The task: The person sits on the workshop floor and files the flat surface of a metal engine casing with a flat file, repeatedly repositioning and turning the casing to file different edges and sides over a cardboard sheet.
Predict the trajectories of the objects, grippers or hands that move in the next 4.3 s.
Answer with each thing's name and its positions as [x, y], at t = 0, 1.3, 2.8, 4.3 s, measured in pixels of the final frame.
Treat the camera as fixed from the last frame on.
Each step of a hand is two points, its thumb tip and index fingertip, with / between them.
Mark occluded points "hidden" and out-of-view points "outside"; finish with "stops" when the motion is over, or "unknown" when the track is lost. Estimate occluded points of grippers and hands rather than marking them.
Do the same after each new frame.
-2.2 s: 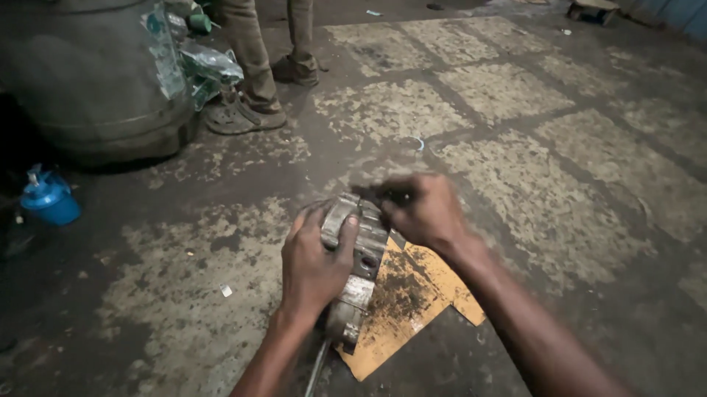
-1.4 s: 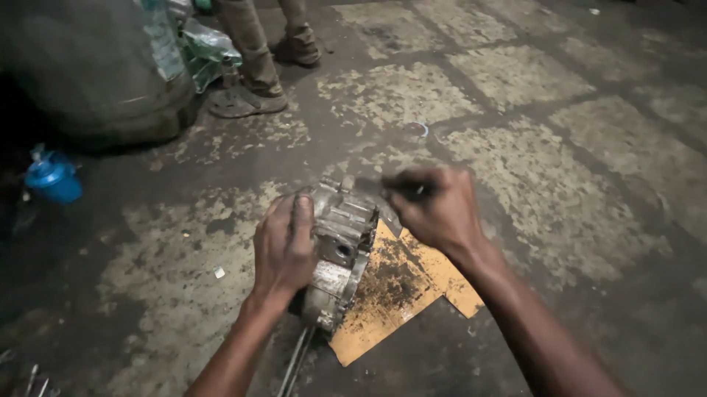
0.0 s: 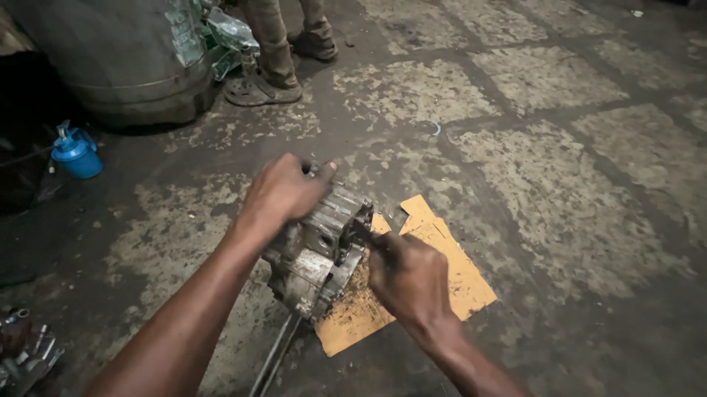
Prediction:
flat metal file: [370, 237] [386, 234] [360, 264] [321, 316]
right hand: [377, 248]/[376, 240] [379, 244]/[388, 224] [344, 291]/[336, 282] [344, 333]/[332, 314]

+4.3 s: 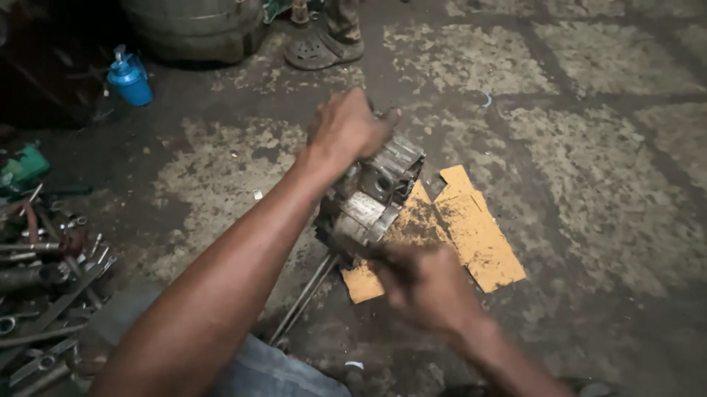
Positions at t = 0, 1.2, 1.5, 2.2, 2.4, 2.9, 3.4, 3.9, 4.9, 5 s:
flat metal file: [365, 251] [379, 219] [374, 218] [361, 213] [361, 216] [372, 219] [367, 204] [374, 203] [362, 215] [379, 197]
left hand: [401, 113]/[369, 122] [406, 112]/[377, 104] [408, 113]/[375, 111] [410, 112]/[374, 109] [410, 110]/[373, 104] [413, 104]/[372, 105] [413, 103]/[375, 120] [416, 102]/[373, 112] [405, 101]/[369, 117] [408, 102]/[368, 114]
right hand: [384, 271]/[375, 251] [383, 230]/[392, 233] [388, 235]/[397, 244] [381, 246]/[391, 251] [383, 242]/[371, 232] [385, 233]/[379, 228] [375, 218]/[370, 208] [389, 221]/[382, 203] [366, 235]/[360, 213] [384, 222]/[381, 197]

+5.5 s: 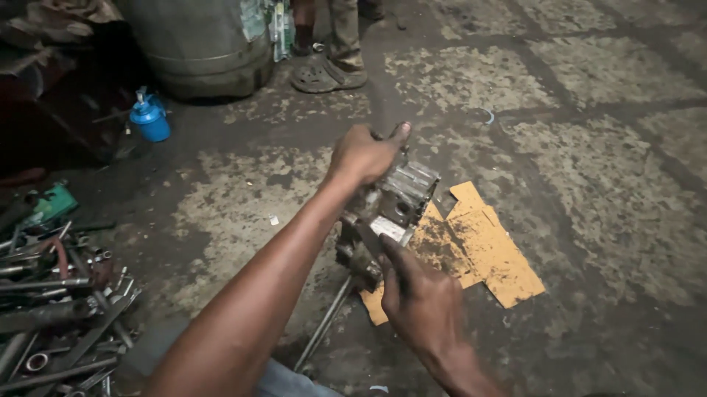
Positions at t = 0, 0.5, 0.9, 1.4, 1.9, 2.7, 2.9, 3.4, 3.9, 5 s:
metal engine casing with long studs: [386, 217] [382, 212] [377, 214] [377, 215] [378, 218] [377, 215] [377, 214] [378, 216] [372, 217] [394, 246]
flat metal file: [374, 245] [362, 226] [364, 217] [359, 223] [379, 227] [376, 210] [381, 222] [380, 209] [436, 217] [567, 204]
left hand: [410, 127]/[377, 144] [413, 129]/[372, 142] [413, 130]/[375, 157] [410, 120]/[381, 159] [392, 103]/[378, 119] [393, 105]/[382, 115] [395, 102]/[383, 119] [395, 106]/[390, 114] [355, 105]/[359, 135] [409, 232]/[420, 166]
right hand: [386, 265]/[384, 241] [375, 243]/[374, 216] [373, 244]/[365, 226] [372, 246]/[368, 229] [398, 230]/[385, 209] [389, 245]/[368, 227] [396, 253]/[374, 227] [396, 239]/[372, 218] [427, 230]/[426, 207] [563, 207]/[579, 194]

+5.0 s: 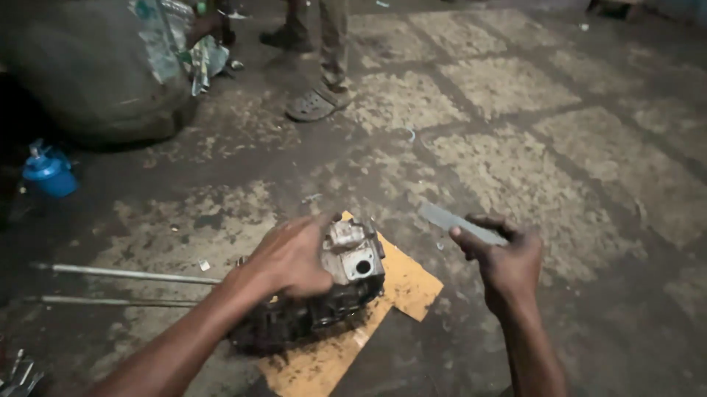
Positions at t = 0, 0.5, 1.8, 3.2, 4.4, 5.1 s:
metal engine casing with long studs: [315, 289] [339, 278] [353, 282] [349, 285] stops
flat metal file: [462, 226] [455, 226] [448, 230] [427, 233] stops
left hand: [326, 274]/[333, 208] [394, 282]/[370, 238] [402, 287]/[390, 247] [402, 287]/[390, 246] [385, 296]/[379, 245] [385, 292]/[377, 241]
right hand: [458, 230]/[470, 216] [455, 219]/[452, 227] [431, 241]/[436, 243] [416, 241]/[419, 243] [408, 239]/[416, 242] [404, 249]/[411, 252]

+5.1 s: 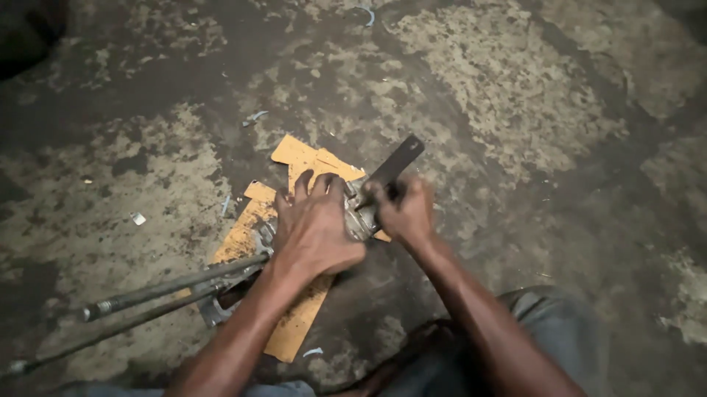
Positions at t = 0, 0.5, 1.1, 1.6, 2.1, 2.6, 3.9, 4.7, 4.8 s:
flat metal file: [392, 168] [400, 163] [396, 162] [394, 176] [409, 171] [389, 179] [367, 181] [400, 166] [391, 170]
right hand: [371, 186]/[379, 187] [381, 179]/[390, 183] [372, 184]/[391, 192] [366, 194]/[374, 195] [369, 186]/[377, 189] [366, 194]/[382, 193] [366, 195]/[364, 186] [375, 183]/[396, 187] [368, 190]/[372, 195]

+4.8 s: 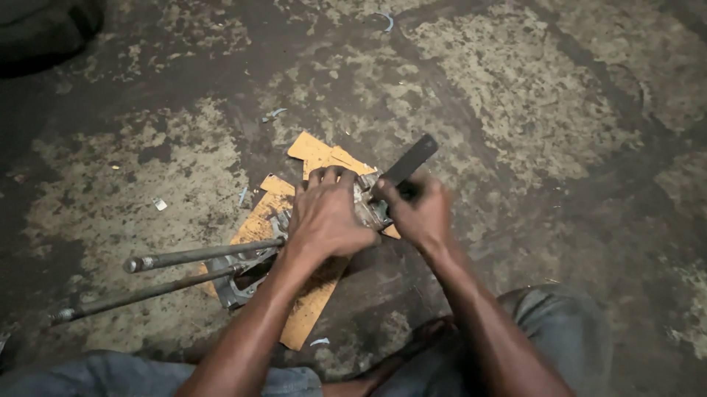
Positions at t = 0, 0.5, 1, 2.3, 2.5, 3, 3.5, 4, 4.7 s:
flat metal file: [405, 165] [393, 170] [389, 184] [426, 165] [425, 164] [415, 157] [413, 157] [442, 151] [425, 145]
left hand: [356, 236]/[345, 177] [364, 236]/[347, 183] [366, 232]/[348, 180] [364, 237]/[350, 177] [359, 235]/[349, 179] [364, 236]/[353, 182] [367, 234]/[353, 177] stops
right hand: [382, 184]/[385, 189] [377, 194]/[384, 190] [385, 197]/[384, 185] [393, 173]/[402, 162] [402, 168]/[411, 170] [396, 165]/[401, 171] [388, 173]/[395, 174] [414, 159]/[417, 164] [396, 163]/[415, 161]

